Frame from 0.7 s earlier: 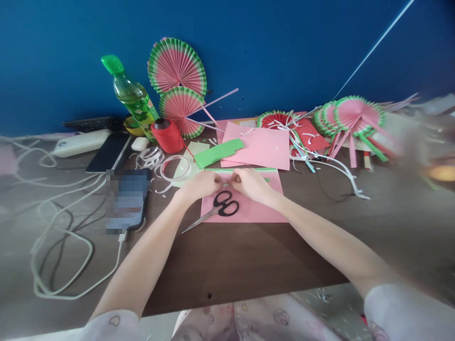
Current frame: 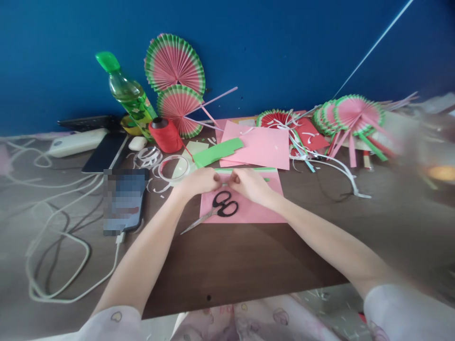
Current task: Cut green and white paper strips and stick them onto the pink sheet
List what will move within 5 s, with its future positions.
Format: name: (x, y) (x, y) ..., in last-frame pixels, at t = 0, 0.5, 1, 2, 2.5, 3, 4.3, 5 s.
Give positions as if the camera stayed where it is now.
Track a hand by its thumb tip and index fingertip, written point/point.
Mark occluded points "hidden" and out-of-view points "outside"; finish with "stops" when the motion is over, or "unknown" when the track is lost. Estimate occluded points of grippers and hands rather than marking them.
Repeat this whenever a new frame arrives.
roll of white double-sided tape: (173, 168) (173, 168) (173, 168) (177, 168) (179, 168) (177, 164) (222, 154) (223, 160)
left hand: (219, 185)/(213, 192) (220, 185)/(213, 192) (221, 183)/(213, 192) (201, 172)/(204, 179) (183, 160)/(183, 162) (179, 174)/(175, 176) (230, 166)/(230, 150) (228, 163)/(227, 161)
right hand: (232, 182)/(233, 186) (234, 182)/(232, 177) (236, 181)/(236, 180) (233, 186)/(231, 184) (233, 177)/(228, 180) (231, 175)/(228, 177) (234, 164)/(222, 148) (236, 158)/(237, 158)

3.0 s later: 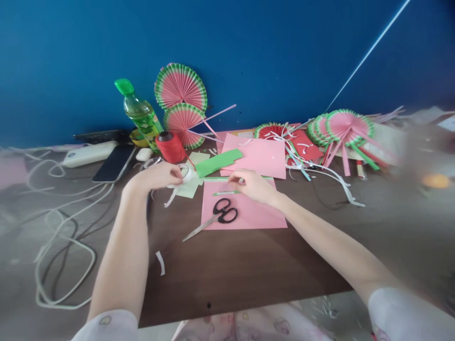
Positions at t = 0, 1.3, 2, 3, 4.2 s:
black-handled scissors: (216, 217) (216, 217) (216, 217) (214, 220) (252, 179)
roll of white double-sided tape: (182, 173) (223, 165) (225, 170) (206, 163) (210, 174)
left hand: (183, 183)/(180, 185) (230, 176)/(230, 161) (229, 172)/(228, 171) (209, 166)/(210, 163) (216, 178)/(218, 174)
right hand: (232, 184)/(229, 186) (234, 174)/(223, 159) (236, 168)/(237, 169) (225, 221)/(219, 216) (263, 191)/(250, 190)

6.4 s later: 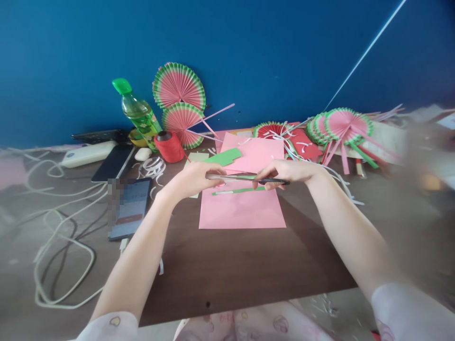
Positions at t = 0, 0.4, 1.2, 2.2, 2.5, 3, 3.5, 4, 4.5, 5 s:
black-handled scissors: (252, 179) (252, 179) (258, 178) (255, 158) (266, 160) stops
roll of white double-sided tape: (213, 175) (213, 175) (213, 176) (216, 155) (225, 163) (229, 172) (229, 175) (230, 172) (227, 170) (189, 171)
left hand: (222, 182)/(225, 177) (223, 183)/(225, 177) (223, 181)/(226, 177) (219, 163)/(218, 159) (231, 175)/(233, 164) (238, 172)/(238, 172) (240, 174)/(234, 177) (234, 175)/(234, 180) (229, 168)/(227, 174) (196, 183)/(190, 183)
right hand: (263, 192)/(250, 188) (264, 192)/(253, 189) (269, 192)/(254, 186) (256, 158)/(249, 154) (237, 165)/(228, 156) (236, 166)/(235, 166) (234, 170)/(236, 168) (235, 170)/(236, 171) (238, 168)/(240, 172) (230, 190)/(226, 186)

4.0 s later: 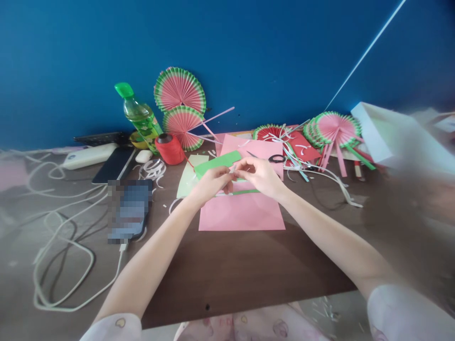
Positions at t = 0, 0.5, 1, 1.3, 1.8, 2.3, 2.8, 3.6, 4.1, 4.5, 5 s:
roll of white double-sided tape: (230, 174) (227, 172) (189, 173) (185, 177) stops
narrow green paper strip: (240, 191) (240, 191) (240, 191) (227, 192) (226, 192) (235, 183) (237, 182) stops
left hand: (234, 176)/(234, 182) (228, 170)/(227, 175) (196, 185)/(190, 185) (211, 186)/(211, 187) (217, 193)/(221, 194) (227, 185)/(226, 186) (233, 185)/(234, 185) (235, 185)/(235, 184) (233, 185)/(235, 183) (234, 188)/(235, 180) (229, 193)/(229, 184)
right hand: (234, 172)/(236, 173) (237, 170)/(240, 174) (230, 192)/(226, 188) (234, 190)/(228, 187) (234, 188)/(231, 187) (234, 174)/(236, 177) (231, 186)/(233, 188) (232, 185)/(234, 188) (232, 185)/(234, 186) (231, 182)/(235, 178) (235, 183)/(231, 182)

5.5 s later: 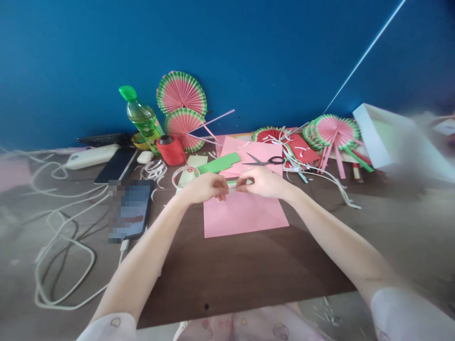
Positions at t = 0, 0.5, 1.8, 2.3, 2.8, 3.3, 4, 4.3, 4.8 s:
roll of white double-sided tape: (186, 177) (186, 177) (186, 177) (186, 177) (186, 177) (186, 177) (186, 177) (189, 178) (208, 163)
narrow green paper strip: (235, 186) (231, 190) (233, 196) (235, 195) (233, 196) (232, 202) stops
wide green paper piece: (218, 164) (218, 164) (218, 164) (218, 164) (218, 164) (218, 164) (218, 164) (218, 164) (227, 166)
left hand: (227, 193)/(227, 195) (219, 193)/(220, 196) (230, 196)/(231, 201) (231, 195)/(233, 198) (224, 196)/(225, 202) (215, 201)/(208, 206) (208, 193)/(199, 202) (195, 190)/(194, 182) (215, 169)/(206, 166)
right hand: (238, 190)/(238, 191) (240, 192)/(236, 194) (240, 196)/(236, 201) (240, 195)/(237, 199) (242, 194)/(240, 197) (240, 201)/(244, 200) (240, 204)/(248, 199) (244, 198)/(245, 199) (237, 172)/(230, 167)

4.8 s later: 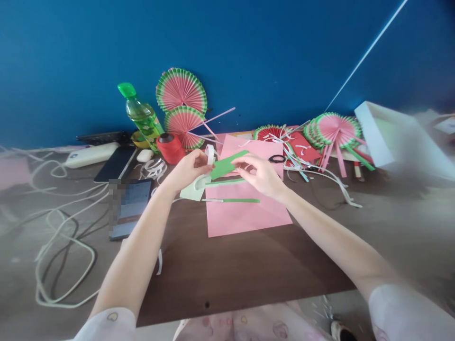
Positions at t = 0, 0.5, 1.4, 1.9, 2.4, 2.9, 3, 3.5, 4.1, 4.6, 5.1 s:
roll of white double-sided tape: (208, 161) (231, 168) (231, 171) (231, 172) (232, 173) (231, 174) (230, 174) (228, 170) (223, 169) stops
wide green paper piece: (227, 165) (248, 173) (257, 196) stops
left hand: (215, 168)/(206, 165) (235, 177)/(229, 170) (233, 170)/(232, 166) (235, 167)/(230, 168) (234, 167)/(228, 169) (232, 165)/(227, 169) (230, 165)/(225, 168) (230, 167)/(226, 165) (225, 164)/(219, 163) (229, 169)/(226, 162) (230, 170)/(225, 158)
right hand: (238, 170)/(230, 166) (238, 168)/(226, 158) (246, 165)/(234, 153) (237, 170)/(232, 168) (236, 171)/(236, 165) (237, 169)/(236, 173) (237, 170)/(235, 173) (237, 174)/(234, 177) (236, 178)/(235, 183) stops

